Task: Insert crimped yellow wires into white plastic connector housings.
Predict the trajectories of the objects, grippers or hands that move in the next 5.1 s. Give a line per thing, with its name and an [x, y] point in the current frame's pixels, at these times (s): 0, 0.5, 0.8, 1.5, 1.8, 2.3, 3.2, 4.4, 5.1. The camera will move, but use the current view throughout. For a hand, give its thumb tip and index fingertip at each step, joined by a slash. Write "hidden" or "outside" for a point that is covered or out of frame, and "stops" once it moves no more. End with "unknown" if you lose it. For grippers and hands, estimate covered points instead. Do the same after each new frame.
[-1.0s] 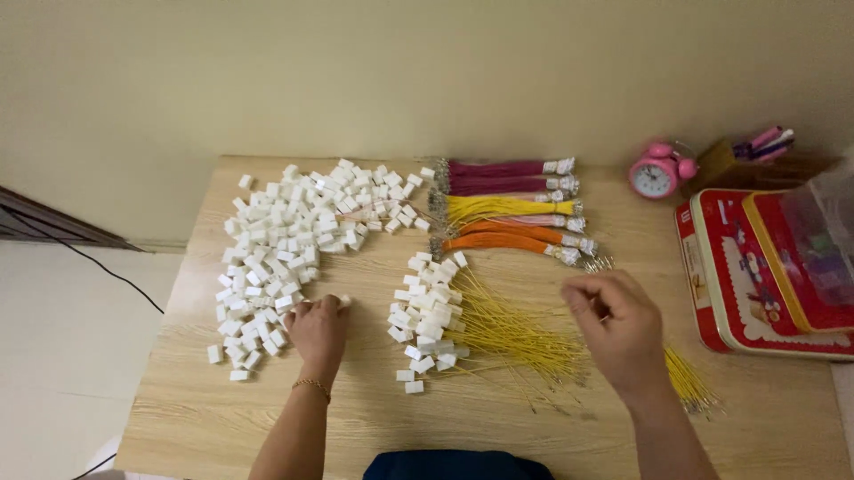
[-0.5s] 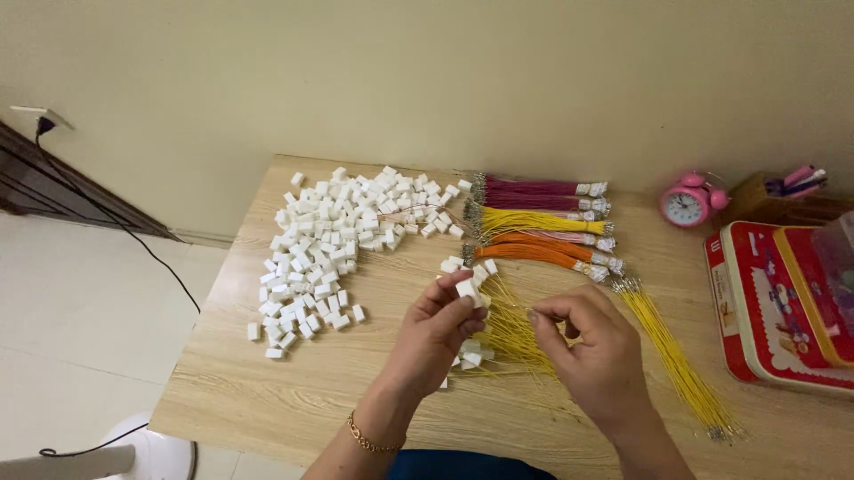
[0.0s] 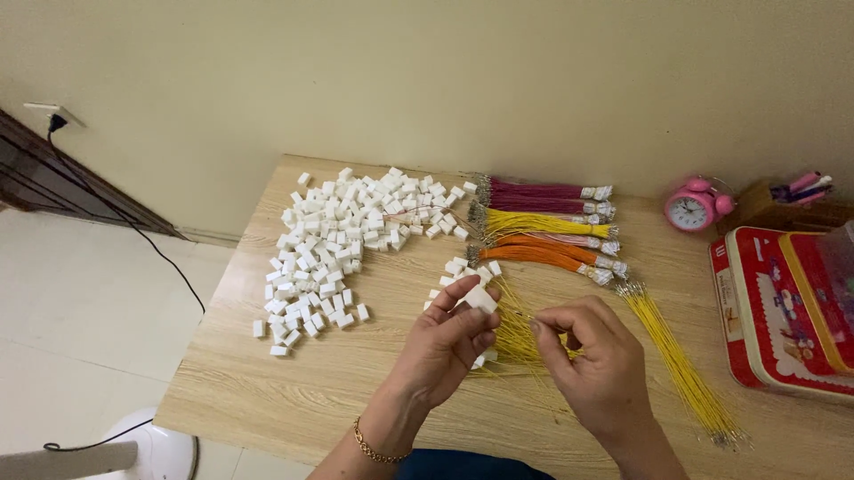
white plastic connector housing: [480, 300] [484, 305] [485, 306] [490, 311] [492, 315] [496, 320] [495, 321] [470, 326] [470, 326]
crimped yellow wire: [558, 329] [554, 335] [556, 333] [551, 333] [548, 335] [544, 340] [542, 338] hidden hidden
white plastic connector housing: [363, 312] [363, 312] [363, 312] [363, 312] [363, 312] [363, 312] [363, 312] [363, 312] [388, 290]
left hand: [475, 312]/[475, 282] [468, 303]/[477, 279] [471, 305]/[479, 285] [475, 307]/[478, 290] [475, 310]/[480, 293] [483, 319]/[488, 302] [483, 320]/[486, 306] [410, 322]/[407, 304] [373, 325]/[366, 317]
right hand: [539, 331]/[540, 323] [538, 336]/[537, 326] [540, 330]/[540, 320] [534, 330]/[535, 321] [535, 328]/[535, 324] [530, 331]/[530, 328] [518, 334]/[521, 330] [652, 317]/[655, 322] [697, 309]/[712, 305]

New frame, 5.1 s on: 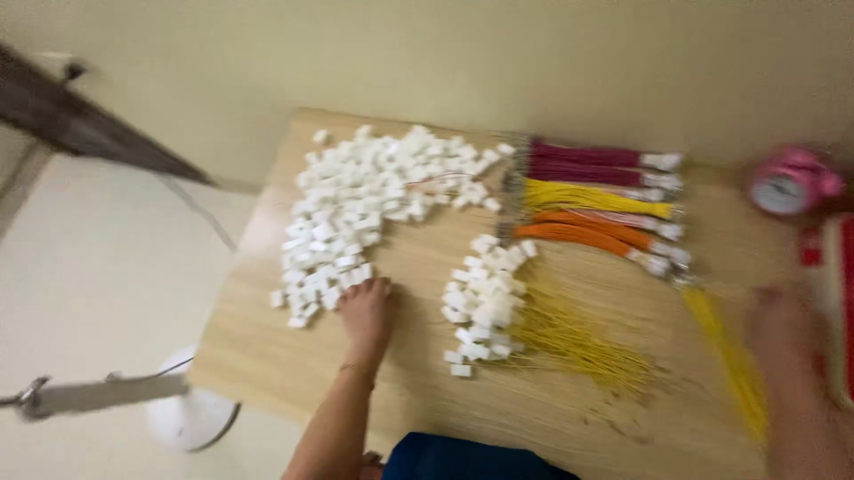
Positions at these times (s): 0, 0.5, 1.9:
white plastic connector housing: [408, 267] [431, 252] [517, 328]
left hand: [394, 293]/[386, 285] [431, 263]/[432, 234] [516, 345]/[515, 311]
right hand: [765, 299]/[784, 296] [786, 302]/[802, 296] [576, 357]/[572, 337]

